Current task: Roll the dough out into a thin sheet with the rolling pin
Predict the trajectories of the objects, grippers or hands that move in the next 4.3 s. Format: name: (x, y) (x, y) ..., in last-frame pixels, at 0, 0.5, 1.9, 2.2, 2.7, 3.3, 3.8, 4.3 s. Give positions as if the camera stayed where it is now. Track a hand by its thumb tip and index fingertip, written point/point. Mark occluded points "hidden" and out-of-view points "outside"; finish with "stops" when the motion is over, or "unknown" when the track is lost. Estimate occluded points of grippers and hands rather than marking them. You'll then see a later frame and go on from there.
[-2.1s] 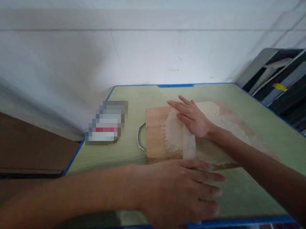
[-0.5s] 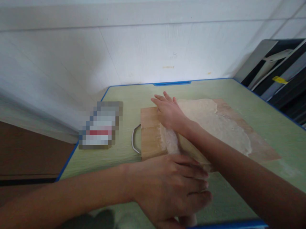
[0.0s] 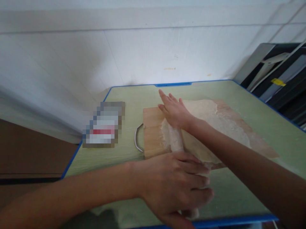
wooden rolling pin: (176, 140) (172, 141) (176, 142) (166, 144) (167, 143) (169, 142) (167, 144) (167, 144)
left hand: outside/(207, 196) outside/(207, 194) outside/(201, 196) outside/(198, 196) outside/(197, 195) outside/(204, 195) outside/(209, 196) outside/(212, 193)
right hand: (160, 105)/(160, 91) (151, 107)/(152, 94) (157, 109)/(156, 98) (132, 116)/(133, 100) (138, 113)/(140, 100) (141, 112)/(142, 101) (137, 118)/(136, 103) (136, 118)/(135, 106)

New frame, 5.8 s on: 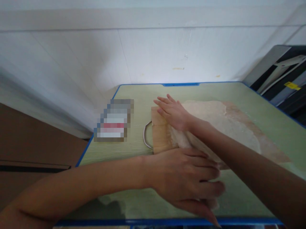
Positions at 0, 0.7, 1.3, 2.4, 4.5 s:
wooden rolling pin: (181, 138) (180, 139) (182, 139) (196, 123) (239, 103)
sheet of pale dough: (213, 125) (213, 125) (213, 125) (213, 125) (192, 125)
left hand: outside/(219, 189) outside/(219, 190) outside/(220, 189) (220, 216)/(221, 207) (210, 94)/(199, 96)
right hand: (157, 109)/(153, 101) (156, 110)/(152, 103) (162, 111)/(157, 103) (200, 136)/(183, 116) (243, 84)/(238, 78)

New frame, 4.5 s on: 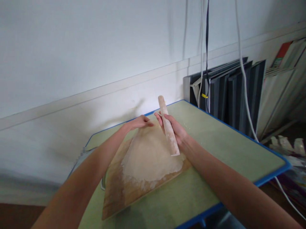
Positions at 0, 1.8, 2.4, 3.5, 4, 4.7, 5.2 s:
wooden rolling pin: (168, 127) (157, 100) (148, 155) (156, 148) (157, 155) (154, 145) (157, 147)
sheet of pale dough: (152, 153) (146, 149) (151, 160) (151, 160) (150, 152) (148, 153) (148, 153)
left hand: (154, 124)/(148, 128) (105, 136)/(107, 146) (133, 139)/(134, 132) (145, 135)/(148, 133) (152, 131)/(148, 131) (149, 128)/(149, 127) (153, 139)/(153, 131)
right hand: (162, 115)/(159, 112) (150, 113)/(144, 101) (150, 150)/(149, 143) (170, 151)/(167, 143) (170, 156)/(170, 150) (159, 141)/(161, 138) (161, 138)/(160, 131)

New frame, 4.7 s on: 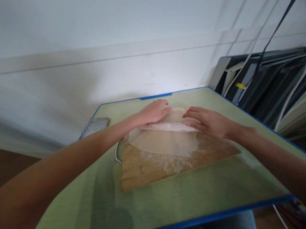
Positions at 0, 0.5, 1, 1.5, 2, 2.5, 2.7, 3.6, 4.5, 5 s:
wooden rolling pin: (173, 127) (175, 130) (175, 141) (177, 159) (176, 134) (171, 142) (162, 128) (173, 138) (163, 115) (164, 120)
left hand: (170, 108)/(168, 107) (172, 121)/(170, 113) (170, 135)/(168, 123) (168, 181)/(168, 146) (170, 116)/(168, 114) (167, 147)/(165, 130) (157, 116)/(155, 115) (169, 150)/(168, 131) (155, 102)/(151, 106) unknown
right hand: (185, 124)/(182, 121) (187, 121)/(182, 114) (187, 143)/(181, 128) (193, 176)/(184, 150) (186, 123)/(181, 117) (180, 137)/(175, 123) (166, 111)/(166, 105) (183, 134)/(176, 120) (171, 101)/(172, 101) (167, 110)/(166, 111)

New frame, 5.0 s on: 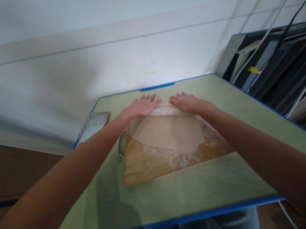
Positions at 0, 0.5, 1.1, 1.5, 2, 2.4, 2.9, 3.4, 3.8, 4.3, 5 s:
wooden rolling pin: (166, 111) (166, 116) (167, 124) (169, 130) (171, 140) (172, 145) (173, 150) (165, 129) (166, 126) (179, 128) (196, 141)
right hand: (170, 101)/(168, 102) (171, 108)/(168, 102) (172, 119)/(172, 110) (175, 132)/(173, 120) (183, 154)/(177, 134) (189, 166)/(178, 141) (192, 176)/(178, 151) (174, 118)/(168, 110) (159, 105)/(158, 100) (171, 113)/(166, 106) (207, 133)/(195, 119)

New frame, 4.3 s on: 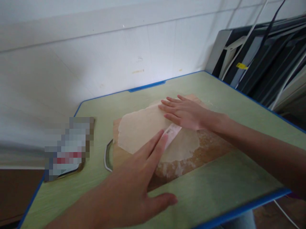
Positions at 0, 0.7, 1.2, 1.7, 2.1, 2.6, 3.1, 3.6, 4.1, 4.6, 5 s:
wooden rolling pin: (172, 132) (191, 145) (189, 150) (174, 146) (173, 144) (172, 144) (171, 146) (178, 156) (183, 160) (164, 135) (169, 136)
left hand: (173, 196)/(170, 135) (186, 208)/(200, 159) (169, 175)/(185, 153) (154, 160)/(156, 147) (154, 159)/(156, 145) (155, 159)/(156, 145) (158, 163)/(156, 137) (170, 175)/(160, 140) (176, 191)/(163, 145) (159, 162)/(152, 135) (164, 171)/(156, 139)
right hand: (163, 116)/(157, 108) (201, 136)/(188, 121) (211, 142)/(194, 126) (197, 153)/(189, 125) (187, 152)/(180, 126) (189, 145)/(182, 122) (194, 141)/(187, 122) (206, 179)/(203, 140) (206, 185)/(208, 142) (163, 107)/(161, 99) (169, 111)/(166, 106)

